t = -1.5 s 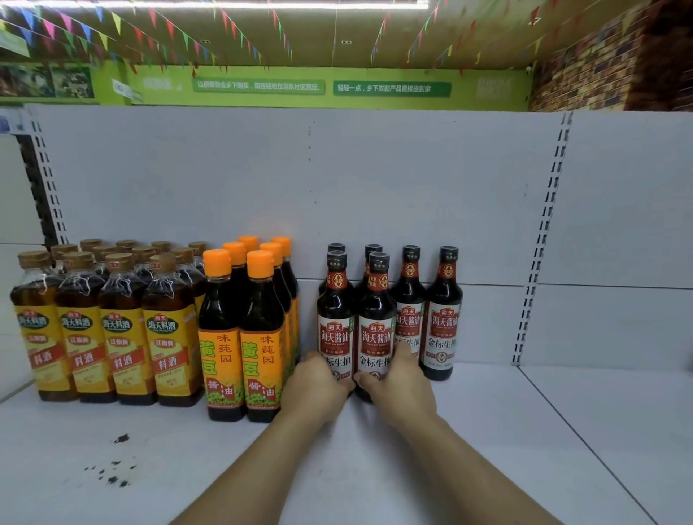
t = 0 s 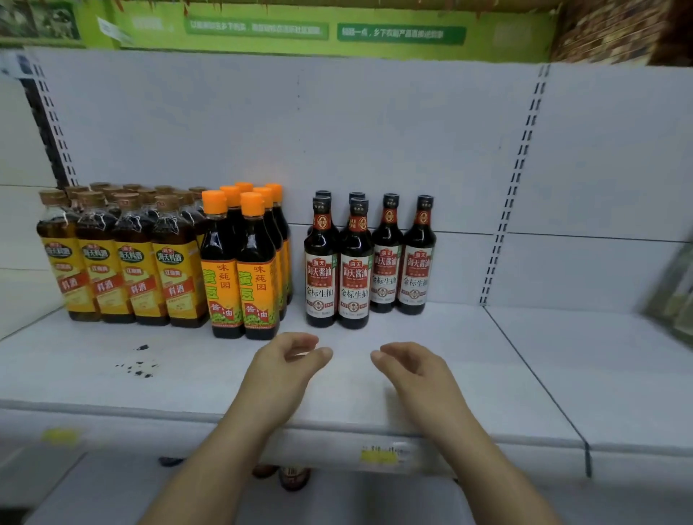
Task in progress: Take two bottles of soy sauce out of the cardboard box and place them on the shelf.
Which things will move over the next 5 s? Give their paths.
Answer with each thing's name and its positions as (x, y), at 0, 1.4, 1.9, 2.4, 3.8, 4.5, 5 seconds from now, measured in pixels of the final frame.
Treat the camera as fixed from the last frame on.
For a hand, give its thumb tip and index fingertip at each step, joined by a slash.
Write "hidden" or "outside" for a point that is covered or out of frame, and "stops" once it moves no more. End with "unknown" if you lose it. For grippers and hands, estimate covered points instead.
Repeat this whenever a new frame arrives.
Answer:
left hand: (327, 345)/(318, 335) outside outside outside outside outside outside
right hand: (376, 350)/(380, 345) outside outside outside outside outside outside

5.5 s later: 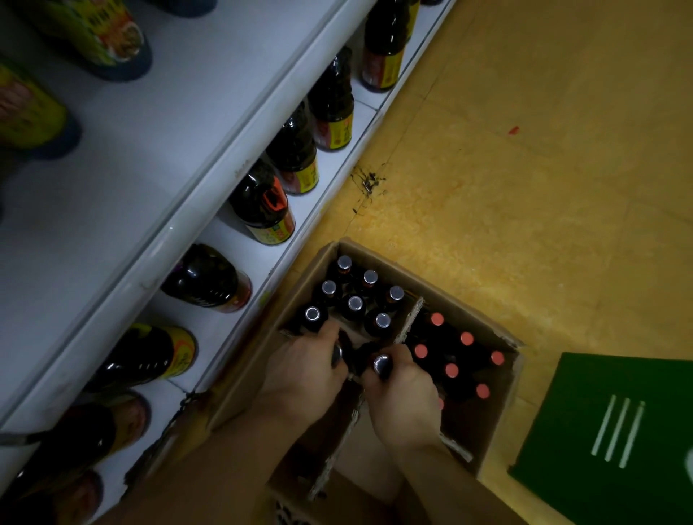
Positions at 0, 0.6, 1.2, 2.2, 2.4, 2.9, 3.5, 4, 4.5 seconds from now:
dark soy sauce bottle with red-white label: (340, 351) (343, 387) outside hidden hidden hidden hidden hidden hidden
dark soy sauce bottle with red-white label: (377, 363) (414, 392) outside hidden hidden hidden hidden hidden hidden
left hand: (348, 351)/(343, 331) (356, 399)/(334, 401) unknown
right hand: (367, 367)/(378, 353) (412, 417)/(424, 402) unknown

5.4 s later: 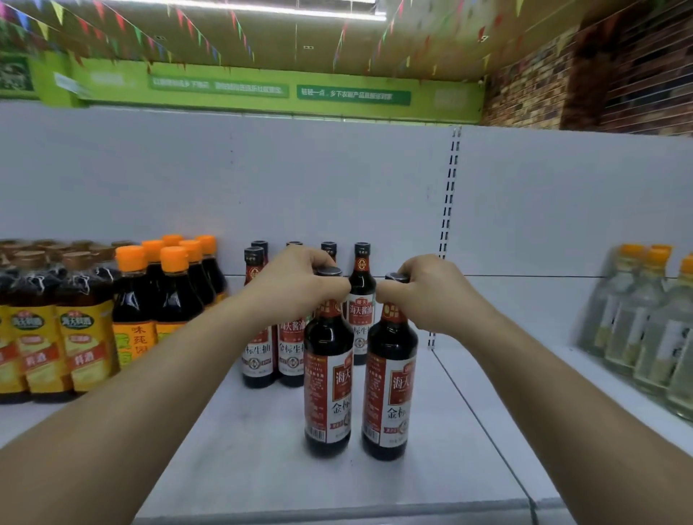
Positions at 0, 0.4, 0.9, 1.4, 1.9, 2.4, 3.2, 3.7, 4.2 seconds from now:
dark soy sauce bottle with red-white label: (328, 368) (327, 359) (328, 356) (329, 352) (333, 342) (336, 333) (331, 320) (330, 319) (333, 327)
dark soy sauce bottle with red-white label: (390, 372) (381, 364) (382, 363) (379, 356) (376, 343) (375, 336) (367, 322) stops
left hand: (347, 290)/(339, 293) (341, 287)/(339, 287) (350, 384)/(313, 341) (346, 409)/(318, 368) (337, 395)/(331, 368) (338, 376)/(321, 369) (326, 360)/(322, 362) (333, 354)/(321, 366) (319, 369)/(311, 380)
right hand: (377, 285)/(398, 297) (372, 289)/(393, 299) (372, 427)/(382, 366) (362, 415)/(379, 372) (357, 396)/(379, 362) (356, 383)/(383, 358) (353, 366)/(377, 351) (354, 362)/(378, 349) (354, 364)/(382, 356)

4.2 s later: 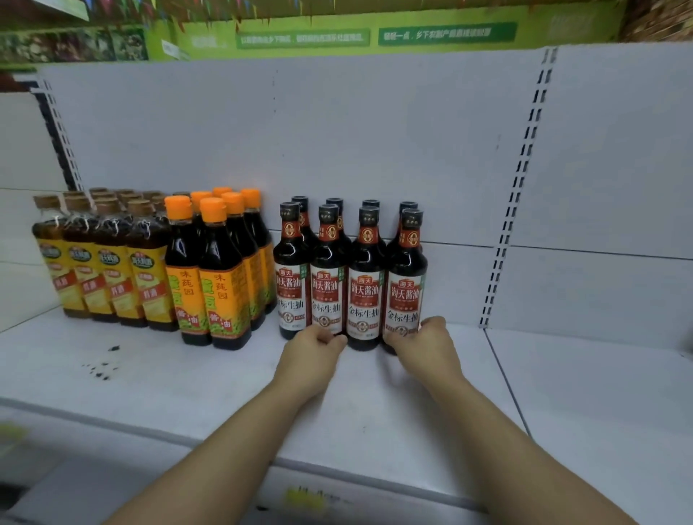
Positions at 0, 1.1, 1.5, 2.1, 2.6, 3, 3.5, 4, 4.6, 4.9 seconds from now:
left hand: (346, 332)/(338, 342) (254, 423)/(258, 424) outside unknown
right hand: (384, 332)/(418, 329) (333, 471)/(356, 477) outside unknown

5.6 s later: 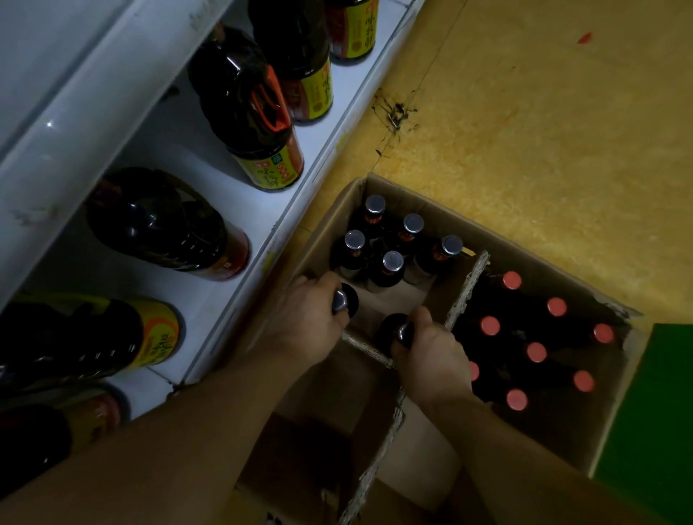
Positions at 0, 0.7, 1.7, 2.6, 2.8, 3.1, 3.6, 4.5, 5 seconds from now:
dark soy sauce bottle with red-white label: (343, 300) (358, 313) hidden hidden hidden hidden hidden hidden hidden
dark soy sauce bottle with red-white label: (398, 332) (429, 342) hidden hidden hidden hidden hidden hidden hidden
left hand: (347, 306)/(341, 289) (367, 329)/(353, 307) unknown
right hand: (394, 341)/(409, 323) (421, 348)/(440, 336) unknown

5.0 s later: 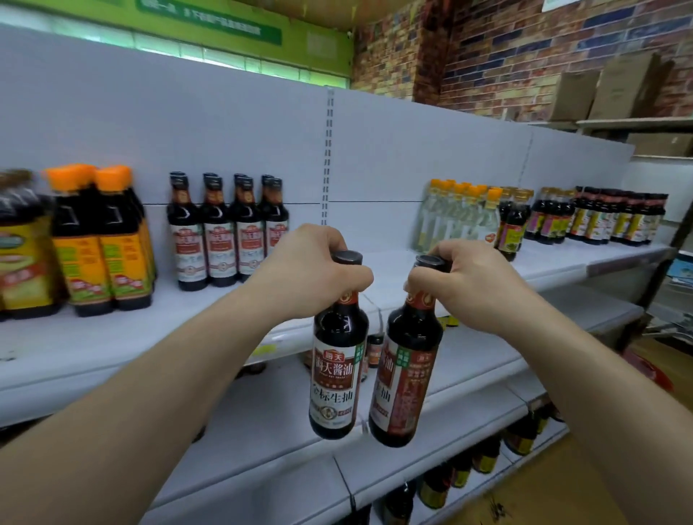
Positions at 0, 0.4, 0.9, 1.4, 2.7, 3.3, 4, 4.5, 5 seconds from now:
dark soy sauce bottle with red-white label: (339, 353) (219, 345) (180, 309) (207, 261) (180, 257) (182, 264) (183, 261) (183, 259) (182, 254)
dark soy sauce bottle with red-white label: (406, 358) (306, 339) (252, 297) (263, 250) (229, 252) (230, 256) (232, 256) (228, 252) (222, 248)
left hand: (365, 275)/(350, 271) (247, 246)/(225, 249) (195, 213)/(174, 219) (203, 190)/(183, 196) (187, 210)/(173, 211) (203, 301)/(175, 278) (201, 300)/(179, 281) (201, 297)/(182, 278) (199, 290)/(183, 272)
right hand: (406, 276)/(430, 285) (301, 248)/(324, 255) (244, 209)/(260, 218) (246, 184)/(261, 191) (210, 222)/(233, 206) (216, 271)/(242, 251) (227, 290)/(242, 264) (217, 288)/(233, 260) (215, 282)/(226, 256)

